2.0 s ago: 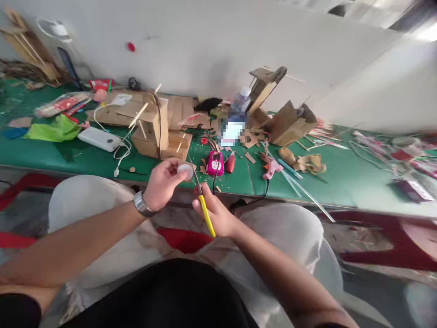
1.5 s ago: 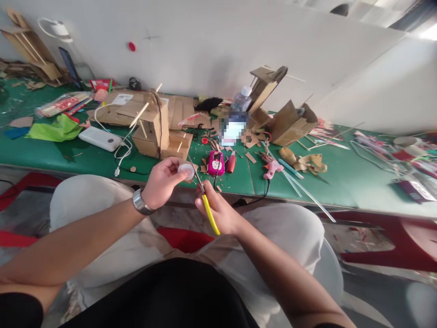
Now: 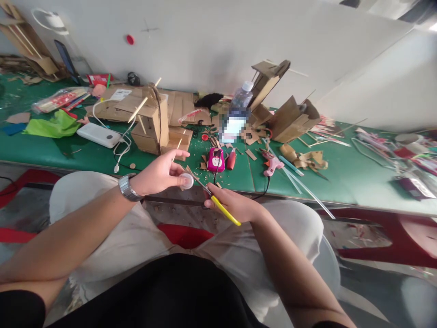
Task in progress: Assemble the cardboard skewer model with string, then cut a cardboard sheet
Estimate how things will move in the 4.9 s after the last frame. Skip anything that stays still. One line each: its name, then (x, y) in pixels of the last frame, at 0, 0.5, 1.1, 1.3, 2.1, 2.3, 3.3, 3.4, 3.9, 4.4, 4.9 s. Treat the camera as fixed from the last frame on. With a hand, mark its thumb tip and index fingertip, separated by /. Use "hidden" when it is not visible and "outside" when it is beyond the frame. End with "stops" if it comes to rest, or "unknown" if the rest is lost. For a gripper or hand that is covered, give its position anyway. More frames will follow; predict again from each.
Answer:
yellow-handled scissors: (209, 193) (207, 199) (207, 208) (206, 211) (211, 202) (225, 186) (222, 180) (221, 180) (219, 180) (210, 178) (204, 178)
white bottle cap: (186, 181) (182, 188) (179, 201) (178, 207) (176, 198) (178, 174) (196, 180) (195, 180) (194, 179) (196, 185) (197, 182)
small cardboard piece: (189, 171) (186, 180) (186, 194) (186, 200) (182, 173) (181, 164) (199, 172) (199, 173) (196, 171) hidden hidden
left hand: (191, 181)/(189, 157) (187, 190)/(189, 167) (183, 205)/(191, 187) (180, 210)/(193, 194) (180, 200)/(188, 183) (183, 176)/(182, 161) (201, 184)/(192, 170) (201, 183)/(192, 170) (200, 181)/(189, 170) (196, 187)/(200, 176) (190, 184)/(200, 182)
right hand: (202, 201)/(210, 202) (199, 208)/(204, 205) (202, 223)/(211, 216) (203, 236)/(209, 221) (209, 219)/(214, 209) (215, 198)/(221, 192) (197, 191)/(213, 177) (197, 190)/(212, 176) (194, 189)/(211, 176) (195, 189)/(205, 175) (201, 191)/(202, 174)

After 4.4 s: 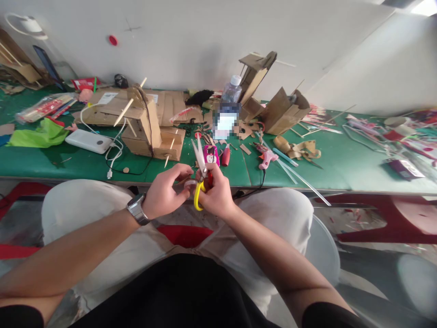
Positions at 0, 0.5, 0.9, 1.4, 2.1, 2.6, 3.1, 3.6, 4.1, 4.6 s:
yellow-handled scissors: (203, 176) (198, 177) (206, 175) (192, 185) (198, 176) (206, 171) (217, 172) (211, 172) (201, 174) (211, 169)
white bottle cap: (190, 184) (191, 181) (191, 179) hidden hidden (167, 159) (159, 166) (187, 175) (189, 183) (183, 170)
small cardboard piece: hidden hidden hidden hidden hidden (175, 166) (168, 166) (177, 167) (185, 168) (191, 168)
left hand: (191, 187)/(194, 175) (185, 184)/(194, 181) (191, 178)/(189, 175) (183, 194)/(185, 195) (191, 183)/(190, 185) (170, 155)/(174, 156) (166, 159)/(170, 163) (188, 170)/(190, 172) (196, 188)/(192, 185) (187, 171)/(186, 168)
right hand: (189, 189)/(199, 174) (196, 190)/(196, 173) (191, 184)/(202, 172) (194, 195)/(191, 181) (189, 190)/(196, 176) (190, 174)/(203, 169) (201, 174)/(210, 173) (187, 179)/(206, 173) (188, 189)/(199, 176) (193, 173)/(207, 169)

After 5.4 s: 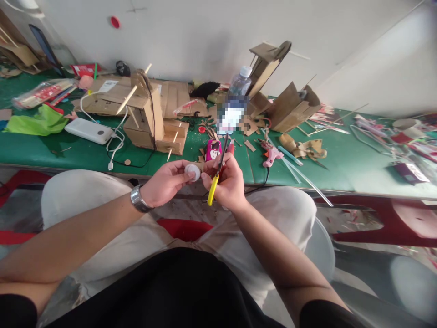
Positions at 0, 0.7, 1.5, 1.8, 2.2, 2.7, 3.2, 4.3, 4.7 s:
yellow-handled scissors: (218, 171) (218, 169) (199, 184) (201, 182) (220, 170) (214, 174) (216, 173) (197, 182) (201, 178)
white bottle cap: (193, 172) (177, 154) (164, 142) (161, 139) (179, 156) (191, 171) (192, 172) (169, 147) (181, 160)
small cardboard piece: (201, 168) (183, 148) (171, 135) (170, 134) (185, 150) (201, 166) (203, 167) (177, 140) (187, 152)
left hand: (198, 173)/(194, 171) (182, 154)/(179, 150) (170, 143)/(165, 141) (167, 141)/(162, 140) (183, 158)/(181, 156) (196, 172)/(193, 170) (196, 173)/(194, 169) (175, 148)/(165, 142) (186, 162)/(179, 153)
right hand: (197, 177)/(216, 169) (201, 174)/(208, 170) (186, 192)/(192, 191) (194, 188)/(188, 190) (202, 170)/(204, 168) (194, 179)/(201, 174) (198, 175)/(202, 175) (186, 191)/(186, 187) (191, 186)/(190, 183)

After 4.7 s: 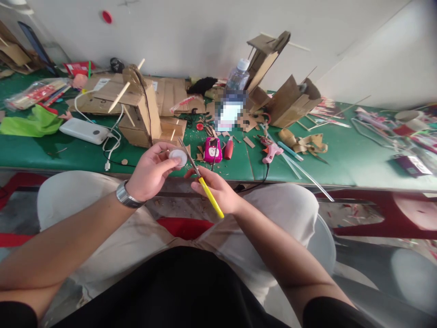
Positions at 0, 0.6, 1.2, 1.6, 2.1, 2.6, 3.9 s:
yellow-handled scissors: (199, 176) (201, 177) (196, 176) (196, 178) (198, 180) (199, 183) (200, 189)
white bottle cap: (178, 159) (180, 162) (177, 160) (178, 159) (178, 163) (177, 166) (177, 181)
small cardboard piece: (183, 149) (185, 155) (184, 155) (183, 155) (182, 155) (180, 158) (181, 174)
left hand: (183, 160)/(175, 151) (184, 163)/(171, 156) (181, 161)/(170, 151) (182, 161)/(176, 155) (181, 163)/(177, 158) (182, 167)/(176, 160) (179, 183)/(178, 158)
right hand: (188, 185)/(188, 181) (191, 186)/(197, 187) (188, 183)/(191, 186) (186, 183)/(192, 186) (185, 185)/(194, 189) (188, 190)/(197, 192) (187, 200)/(198, 198)

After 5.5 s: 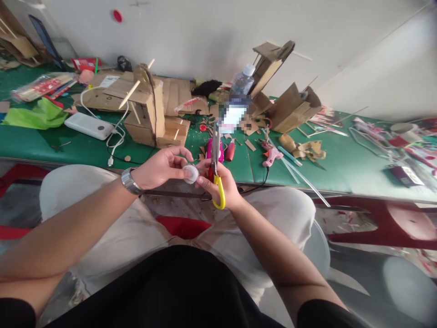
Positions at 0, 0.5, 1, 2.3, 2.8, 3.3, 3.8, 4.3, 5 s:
white bottle cap: (190, 174) (194, 176) (194, 178) (200, 173) (200, 174) (202, 170) (197, 170) (192, 166) (193, 169)
left hand: (193, 175)/(189, 162) (197, 177)/(193, 166) (198, 179)/(193, 169) (201, 181)/(201, 172) (201, 182)/(195, 178) (202, 179)/(197, 177) (201, 170)/(197, 168) (196, 164)/(191, 170) (198, 167)/(195, 171)
right hand: (195, 181)/(197, 169) (193, 192)/(194, 170) (191, 184)/(193, 169) (199, 174)/(204, 164) (199, 175)/(203, 164) (200, 172)/(208, 165) (195, 173)/(210, 168) (194, 177)/(210, 165) (194, 183)/(204, 169)

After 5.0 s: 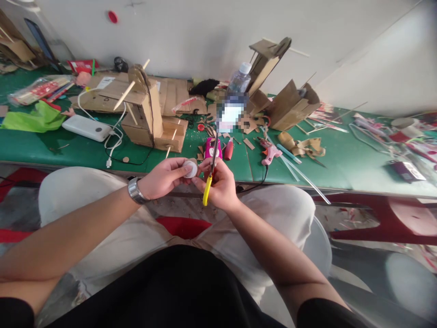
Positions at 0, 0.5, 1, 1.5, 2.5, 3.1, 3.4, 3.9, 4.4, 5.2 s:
yellow-handled scissors: (212, 172) (204, 175) (193, 187) (196, 186) (205, 178) (206, 178) (209, 173) (196, 179) stops
white bottle cap: (190, 169) (189, 176) (184, 190) (186, 190) (191, 174) (191, 174) (178, 159) stops
left hand: (195, 167)/(192, 170) (195, 174)/(194, 177) (191, 189)/(188, 192) (193, 186)/(190, 195) (197, 172)/(198, 175) (198, 174)/(196, 178) (186, 158)/(183, 165) (182, 155)/(181, 161) (185, 156)/(183, 163) (188, 157)/(183, 164)
right hand: (190, 183)/(201, 169) (185, 193)/(192, 161) (182, 203)/(182, 181) (187, 196)/(187, 181) (184, 189)/(193, 163) (186, 191)/(193, 163) (190, 182)/(196, 169) (183, 190)/(194, 185) (184, 186)/(198, 186) (187, 180)/(199, 185)

